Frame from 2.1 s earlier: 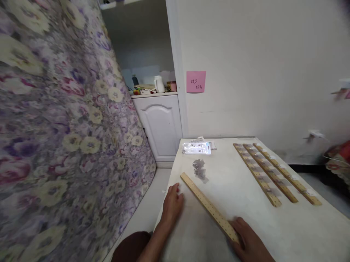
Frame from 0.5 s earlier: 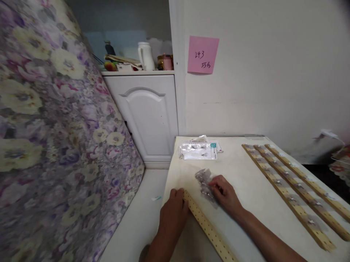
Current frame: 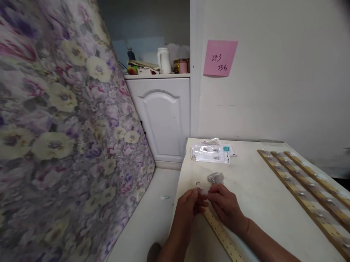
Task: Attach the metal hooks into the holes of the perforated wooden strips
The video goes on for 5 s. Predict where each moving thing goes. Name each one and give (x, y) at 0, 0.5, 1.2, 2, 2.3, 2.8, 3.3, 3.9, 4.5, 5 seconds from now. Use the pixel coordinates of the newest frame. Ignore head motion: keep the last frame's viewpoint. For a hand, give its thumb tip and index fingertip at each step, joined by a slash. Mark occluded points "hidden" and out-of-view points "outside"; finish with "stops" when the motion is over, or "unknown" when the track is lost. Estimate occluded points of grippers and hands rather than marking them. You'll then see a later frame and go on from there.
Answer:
metal hook with clear pad: (202, 191) (204, 194) (199, 197) stops
left hand: (199, 190)/(204, 193) (203, 194)/(203, 192) (186, 196)/(188, 194) (194, 203)/(195, 200) (195, 209)/(196, 201) (196, 205)/(201, 203) (196, 203)/(200, 201) (197, 203)/(200, 202) stops
right hand: (213, 199)/(204, 197) (215, 198)/(212, 189) (208, 192)/(203, 190) (209, 196)/(203, 191) (209, 195)/(203, 191) (209, 196)/(202, 191) (207, 195)/(201, 190) (205, 197)/(201, 190) stops

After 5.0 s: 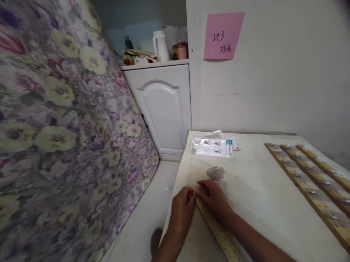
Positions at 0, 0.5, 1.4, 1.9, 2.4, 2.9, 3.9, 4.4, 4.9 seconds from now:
metal hook with clear pad: hidden hidden (222, 194) (225, 197) (222, 201) (205, 206) (205, 210) (207, 210) (203, 213)
left hand: (194, 195)/(196, 195) (194, 198)/(194, 193) (207, 216)/(206, 224) (206, 217)/(206, 225) (203, 215)/(206, 212) (198, 216)/(203, 214) (191, 205)/(192, 196) (197, 198)/(200, 190) (197, 198)/(200, 192)
right hand: (200, 192)/(198, 184) (206, 190)/(203, 181) (225, 200)/(228, 196) (230, 207)/(234, 202) (224, 198)/(229, 201) (210, 205)/(205, 201) (213, 206)/(210, 203) (214, 205)/(211, 202) (213, 196)/(202, 188)

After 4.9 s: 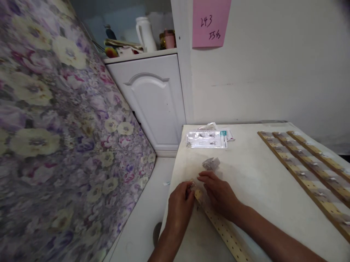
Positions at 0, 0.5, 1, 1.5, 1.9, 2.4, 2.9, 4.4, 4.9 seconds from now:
left hand: (193, 191)/(196, 184) (193, 190)/(193, 186) (194, 188)/(193, 188) (187, 197)/(189, 197) (194, 211)/(198, 208) (198, 216)/(200, 213) (198, 211)/(200, 208) (197, 209)/(199, 206) (199, 208)/(202, 204)
right hand: (208, 187)/(198, 180) (201, 192)/(193, 189) (203, 194)/(193, 188) (214, 190)/(210, 188) (205, 205)/(204, 194) (214, 200)/(209, 194) (214, 199)/(209, 194) (213, 197)/(209, 192) (213, 196)/(208, 191)

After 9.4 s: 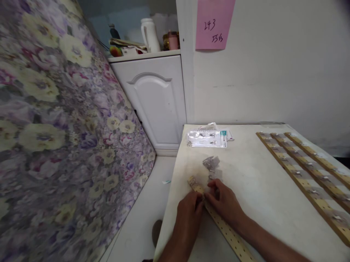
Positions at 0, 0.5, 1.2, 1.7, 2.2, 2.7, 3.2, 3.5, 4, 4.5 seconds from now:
perforated wooden strip: (217, 219) (217, 219) (217, 219) (217, 219) (222, 223) (215, 209) (208, 201) (210, 208) stops
metal hook with clear pad: (203, 197) (203, 198) (205, 197) (197, 178) stops
left hand: (201, 203)/(205, 201) (200, 202)/(205, 201) (201, 205)/(204, 202) (188, 200)/(188, 204) (187, 201)/(187, 205) (187, 203)/(186, 206) (188, 203)/(186, 206) (188, 203)/(187, 206) (191, 201)/(190, 205) (192, 201)/(191, 204)
right hand: (209, 194)/(209, 188) (208, 194)/(209, 188) (211, 191)/(209, 185) (224, 206)/(227, 211) outside/(249, 261) (238, 254)/(240, 249) (221, 239)/(226, 232) (227, 198)/(227, 197) (219, 185)/(222, 181) (220, 185)/(222, 180)

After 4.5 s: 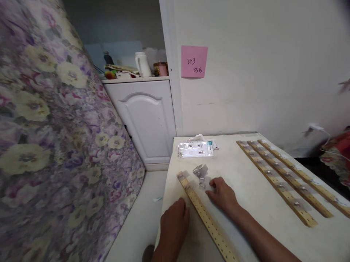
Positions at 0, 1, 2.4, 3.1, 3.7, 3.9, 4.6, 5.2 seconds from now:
metal hook with clear pad: (206, 184) (196, 199) (197, 201) stops
left hand: (186, 209)/(185, 213) (191, 216)/(190, 201) (193, 210)/(195, 208) (193, 209)/(195, 208) (193, 211)/(194, 201) (193, 211)/(195, 201) stops
right hand: (210, 191)/(212, 186) (200, 196)/(200, 197) stops

